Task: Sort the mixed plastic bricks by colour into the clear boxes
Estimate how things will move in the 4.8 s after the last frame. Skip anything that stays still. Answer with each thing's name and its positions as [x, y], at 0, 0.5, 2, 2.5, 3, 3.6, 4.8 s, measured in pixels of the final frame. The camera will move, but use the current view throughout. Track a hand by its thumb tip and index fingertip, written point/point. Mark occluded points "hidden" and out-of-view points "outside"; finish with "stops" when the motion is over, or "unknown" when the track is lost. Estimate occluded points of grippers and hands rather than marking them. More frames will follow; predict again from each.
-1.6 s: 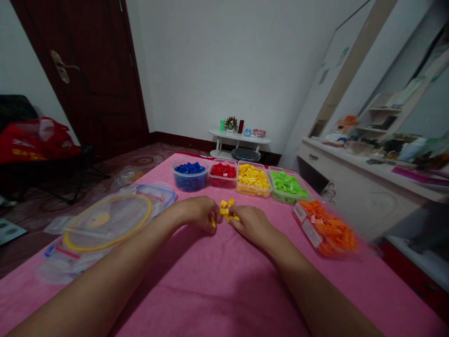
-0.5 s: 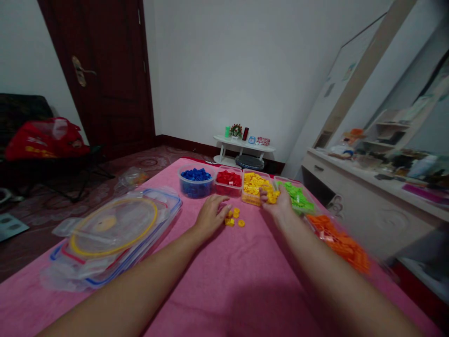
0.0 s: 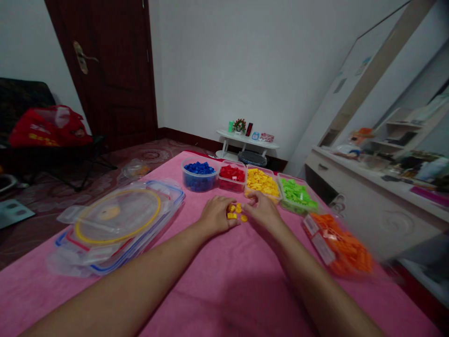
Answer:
handful of yellow bricks: [236, 213] [234, 208] [259, 211] [260, 214] hidden hidden hidden
left hand: [240, 222]/[236, 203] [231, 213]/[233, 205] [257, 212]/[260, 204] [248, 208]/[250, 196] [241, 205]/[242, 198] [235, 206]/[240, 203] [109, 214]/[93, 213]
right hand: [244, 202]/[248, 197] [241, 211]/[237, 205] [248, 199]/[241, 202] [255, 202]/[247, 204] [281, 164]/[272, 171] [235, 230]/[228, 223] [235, 230]/[230, 223]

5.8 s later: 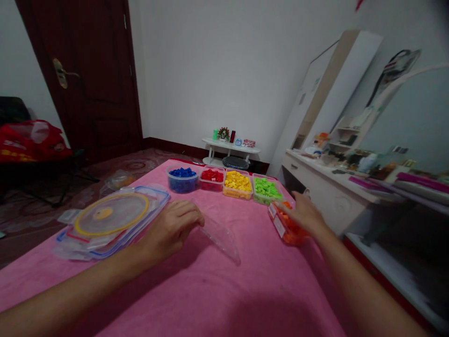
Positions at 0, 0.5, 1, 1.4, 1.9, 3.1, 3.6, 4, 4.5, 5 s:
clear rectangular lid: [219, 236] [214, 233] [231, 224] [234, 225] [231, 223] [301, 227] stops
clear box of orange bricks: [289, 223] [278, 232] [231, 231] [233, 232] [231, 231] [301, 234] stops
round tub of blue bricks: [182, 179] [182, 179] [182, 179] [182, 179] [182, 179] [182, 179] [183, 179] [195, 203] stops
round yellow-rimmed lid: [112, 213] [112, 213] [112, 213] [112, 213] [112, 213] [112, 213] [112, 213] [112, 213] [114, 214] [109, 196]
left hand: [195, 220]/[201, 226] [179, 207]/[179, 211] [201, 214]/[205, 219] [211, 234]/[219, 233] [209, 215]/[202, 225] [215, 216]/[217, 213] [172, 180]/[175, 182] [176, 207]/[185, 193] [121, 214]/[122, 190] [117, 178]/[113, 172]
right hand: [273, 199]/[285, 189] [285, 215]/[281, 215] [263, 192]/[249, 202] [247, 219]/[248, 208] [251, 216]/[252, 215] unknown

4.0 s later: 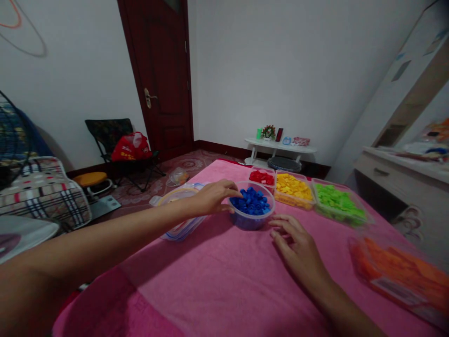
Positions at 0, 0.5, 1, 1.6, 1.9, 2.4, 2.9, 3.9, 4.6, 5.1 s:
round tub of blue bricks: [251, 206] [252, 207] [252, 207] [252, 207] [252, 208] [255, 209] [257, 210] [229, 172] [237, 174] [237, 174]
round yellow-rimmed lid: [175, 198] [183, 205] [185, 191] [256, 196] [254, 197] [258, 200] [258, 202] [230, 164] [239, 166] [239, 166]
clear box of red bricks: [262, 179] [262, 179] [262, 179] [262, 179] [262, 179] [262, 179] [262, 179] [260, 177] [257, 216] [259, 218]
red-rimmed lid: hidden hidden hidden [188, 200] [188, 200] [188, 200] [188, 200] [188, 200] [200, 199] [202, 201]
left hand: [233, 207]/[240, 195] [186, 206]/[186, 185] [188, 175]/[184, 170] [248, 214]/[255, 203] [235, 187]/[231, 196] [243, 197]/[242, 201] [242, 199]/[239, 198] [225, 165]/[218, 170] [191, 241]/[202, 206] [199, 223]/[195, 220]
right hand: [275, 232]/[268, 227] [270, 237]/[262, 236] [269, 239]/[262, 239] [287, 220]/[282, 218] [277, 206]/[273, 208] [279, 205]/[270, 210] [283, 208]/[273, 211] [261, 188]/[260, 183] [263, 236]/[258, 240] [262, 240]/[258, 245]

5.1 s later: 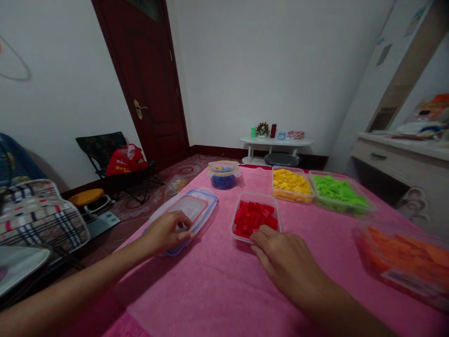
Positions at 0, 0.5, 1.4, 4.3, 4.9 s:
clear box of red bricks: [256, 220] [259, 225] [259, 225] [253, 171] [253, 170]
red-rimmed lid: [184, 212] [216, 212] [259, 212] [252, 166] [253, 166]
right hand: [260, 245]/[257, 250] [273, 213]/[268, 203] [265, 187]/[264, 186] [259, 164]/[263, 165] [294, 194]/[292, 189]

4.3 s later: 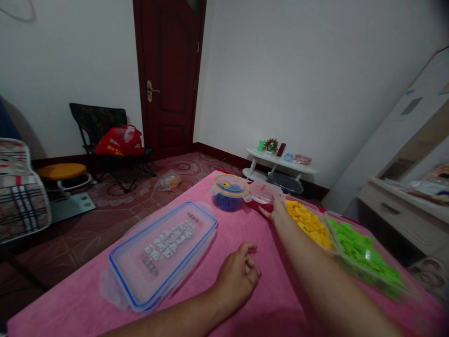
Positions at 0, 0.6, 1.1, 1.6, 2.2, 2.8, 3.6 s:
clear box of yellow bricks: [310, 224] [306, 224] [299, 249] [295, 275] outside outside [311, 303]
blue-rimmed lid with lettering: [166, 250] [166, 250] [170, 257] [167, 250] [269, 228] [326, 299] [293, 275]
left hand: [255, 271]/[259, 249] [258, 276]/[263, 262] [194, 228]/[198, 212] [156, 216]/[157, 217] [239, 276]/[235, 261] [284, 285]/[277, 240] [264, 265]/[248, 262]
right hand: [274, 191]/[276, 192] [316, 246]/[313, 237] [294, 268]/[290, 273] [278, 314]/[272, 314] [383, 312]/[297, 250] [356, 263]/[353, 257] [333, 258]/[326, 258]

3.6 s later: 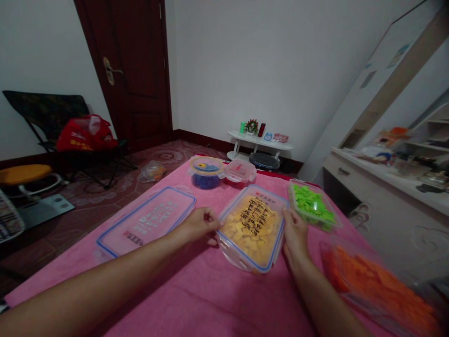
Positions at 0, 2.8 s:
clear box of yellow bricks: [250, 233] [234, 216]
blue-rimmed lid with lettering: [252, 225] [234, 210]
right hand: [283, 209]/[280, 211] [217, 221]/[204, 207]

